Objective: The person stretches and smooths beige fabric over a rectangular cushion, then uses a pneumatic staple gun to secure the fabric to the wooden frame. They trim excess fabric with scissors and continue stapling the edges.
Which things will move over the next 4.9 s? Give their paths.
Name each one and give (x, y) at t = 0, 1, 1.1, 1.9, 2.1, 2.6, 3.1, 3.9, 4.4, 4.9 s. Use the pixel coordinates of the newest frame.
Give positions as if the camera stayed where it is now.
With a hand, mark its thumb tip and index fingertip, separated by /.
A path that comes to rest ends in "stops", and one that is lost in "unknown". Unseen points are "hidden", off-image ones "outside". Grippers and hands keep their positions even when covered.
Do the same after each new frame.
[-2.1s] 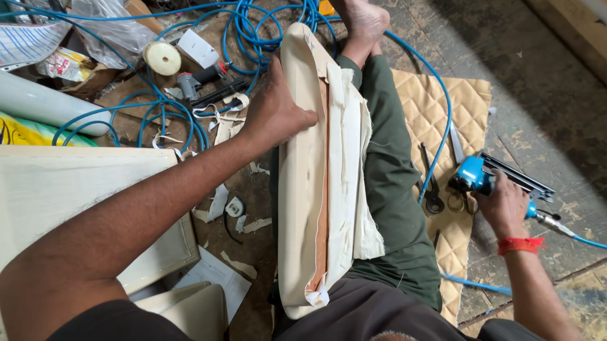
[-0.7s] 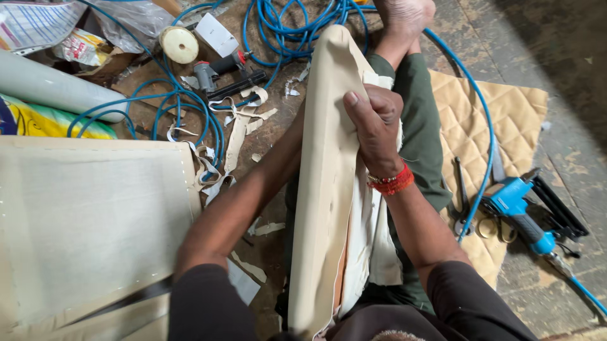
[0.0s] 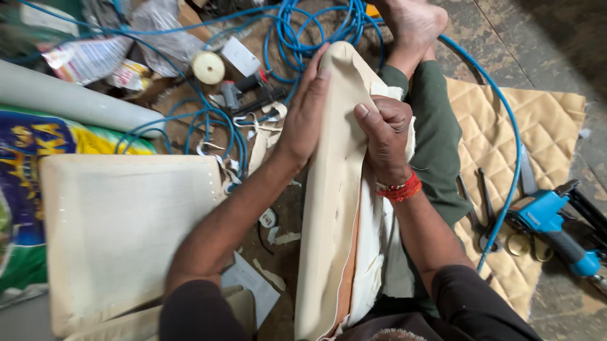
beige fabric-covered cushion panel: (343, 199) (358, 203) (360, 205) (357, 199) (360, 195) (366, 199) (369, 197) (364, 199) (356, 170) (355, 190)
blue pneumatic staple gun: (560, 227) (560, 227) (560, 227) (545, 220) (598, 198) (425, 156) (438, 132) (431, 175) (523, 170) (564, 227)
left hand: (316, 71)/(327, 47) (351, 119)/(365, 39) (351, 116)/(366, 41) (344, 114)/(349, 49) (345, 114)/(347, 46) (351, 117)/(355, 50) (358, 117)/(358, 71) (350, 113)/(350, 82) (334, 139)/(331, 129) (333, 168)/(329, 156)
right hand: (359, 107)/(363, 128) (375, 104)/(373, 129) (373, 104)/(369, 127) (516, 234)/(553, 205) (547, 209)/(575, 192) (424, 190)/(430, 158) (429, 169)/(425, 136) (448, 185)/(422, 141) (510, 193)/(516, 148) (544, 242)/(573, 219)

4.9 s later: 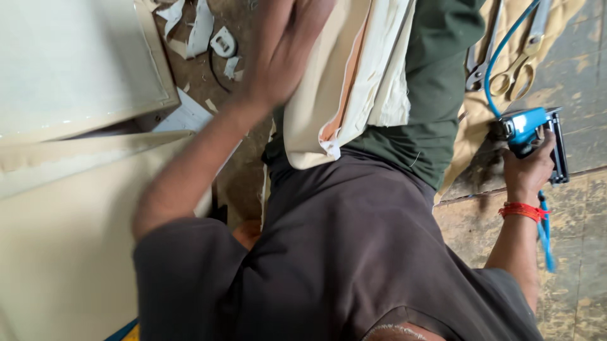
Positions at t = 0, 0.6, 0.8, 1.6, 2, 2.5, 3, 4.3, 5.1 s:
beige fabric-covered cushion panel: (346, 57) (331, 90) (331, 95) (316, 81) (306, 78) (322, 45) (325, 62) (337, 49) (364, 81)
blue pneumatic staple gun: (533, 140) (527, 177) stops
left hand: (322, 12)/outside (287, 139)/(293, 119) (282, 139)/(291, 119) (295, 159)/(264, 129) (280, 153)/(245, 116) (258, 115)/(225, 61) (292, 136)/(281, 130) (286, 135)/(250, 87) unknown
right hand: (504, 153)/(543, 133) (324, 157)/(317, 135) (310, 161)/(315, 152) (292, 160)/(296, 130) (288, 129)/(287, 123) (270, 73)/(269, 78) (298, 143)/(299, 118) (302, 132)/(307, 95) (507, 173)/(511, 171)

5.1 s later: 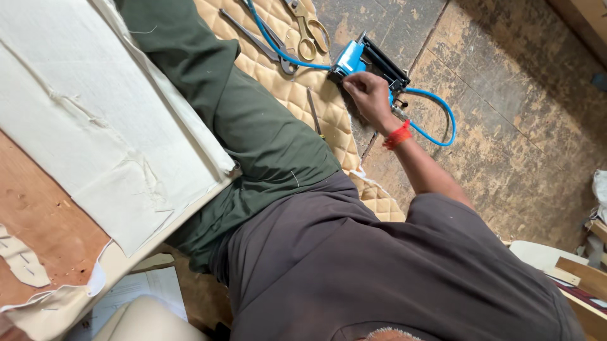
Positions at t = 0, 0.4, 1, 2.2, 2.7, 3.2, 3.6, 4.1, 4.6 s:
beige fabric-covered cushion panel: (78, 131) (90, 138) (108, 121) (126, 116) (124, 119) (112, 121) (109, 122) stops
brass-handled scissors: (303, 19) (319, 1) (281, 99) (233, 174) (236, 182) (227, 149) (213, 123) (198, 85) (186, 66)
right hand: (346, 83)/(348, 80) (319, 37)/(324, 19) (287, 137)/(290, 135) (269, 206)/(264, 173) (269, 205)/(276, 188) (262, 178)/(260, 141) (238, 126)/(242, 110) (229, 82)/(209, 54) (202, 42)/(202, 23)

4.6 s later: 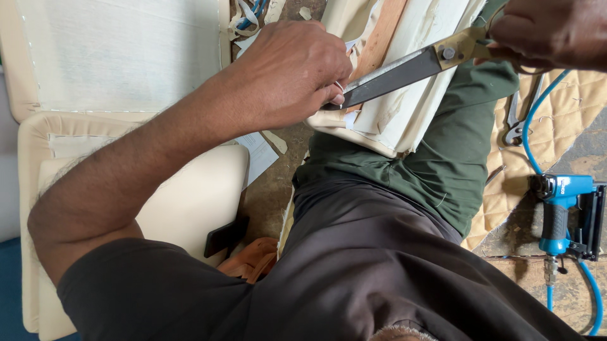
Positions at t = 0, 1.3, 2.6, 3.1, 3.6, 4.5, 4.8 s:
beige fabric-covered cushion panel: (398, 62) (403, 66) (406, 68) (411, 66) (401, 71) (407, 65) (407, 61)
brass-handled scissors: (441, 55) (430, 160) (425, 119) (433, 133) (434, 172) (388, 172) (392, 169)
left hand: (349, 94)/(328, 88) (349, 102)/(341, 92) (349, 106)/(336, 103) (348, 107)/(334, 107) (340, 109)/(328, 101) (354, 93)/(349, 87) (359, 89)/(355, 82)
right hand: (487, 55)/(508, 42) (440, 205)/(446, 181) (469, 155)/(465, 137) (467, 169)/(460, 144) (424, 215)/(441, 205) (380, 215)/(401, 196) (375, 204)/(407, 200)

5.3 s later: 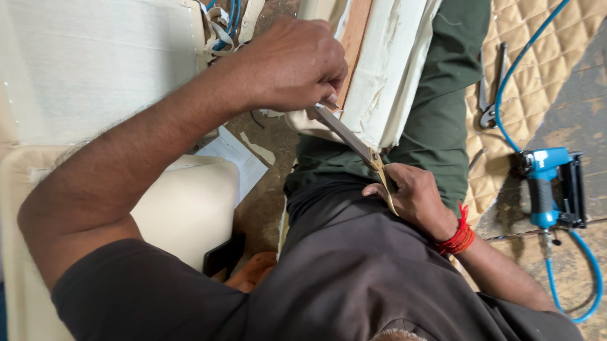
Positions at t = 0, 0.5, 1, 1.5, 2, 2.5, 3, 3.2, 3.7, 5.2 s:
beige fabric-covered cushion panel: (368, 57) (333, 40) (327, 10) outside (318, 18) (317, 13) (286, 1) outside outside outside
brass-handled scissors: (372, 157) (545, 68) (559, 57) (556, 11) (549, 20) stops
left hand: (332, 87)/(324, 88) (185, 20)/outside (300, 97)/(298, 77) (302, 64)/(244, 16) (290, 78)/(262, 48) (311, 86)/(263, 57) (273, 64)/outside (263, 36)/outside (261, 29)/(242, 17) outside
right hand: (363, 193)/(396, 185) (513, 95)/(517, 111) (549, 65)/(569, 47) (551, 15)/(556, 10) (286, 61)/(299, 78) (282, 57)/(296, 73) outside outside outside (282, 69)/(282, 74)

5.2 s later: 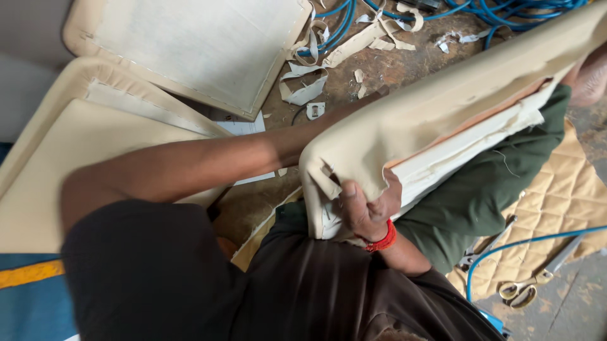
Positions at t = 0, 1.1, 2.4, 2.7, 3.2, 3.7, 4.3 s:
beige fabric-covered cushion panel: (436, 123) (432, 122) (415, 139) (415, 141) (418, 135) (419, 139) (417, 148)
left hand: (387, 107)/(399, 111) (337, 166)/(333, 151) (332, 194)/(332, 166) (319, 196)/(311, 169) (344, 155)/(338, 110) (346, 153)/(342, 115) (344, 155)/(338, 113)
right hand: (350, 181)/(345, 180) (349, 165)/(342, 167) (334, 169)/(331, 169) (340, 162)/(335, 166) (338, 168)/(335, 161) (336, 165)/(336, 163) (459, 287)/(502, 282)

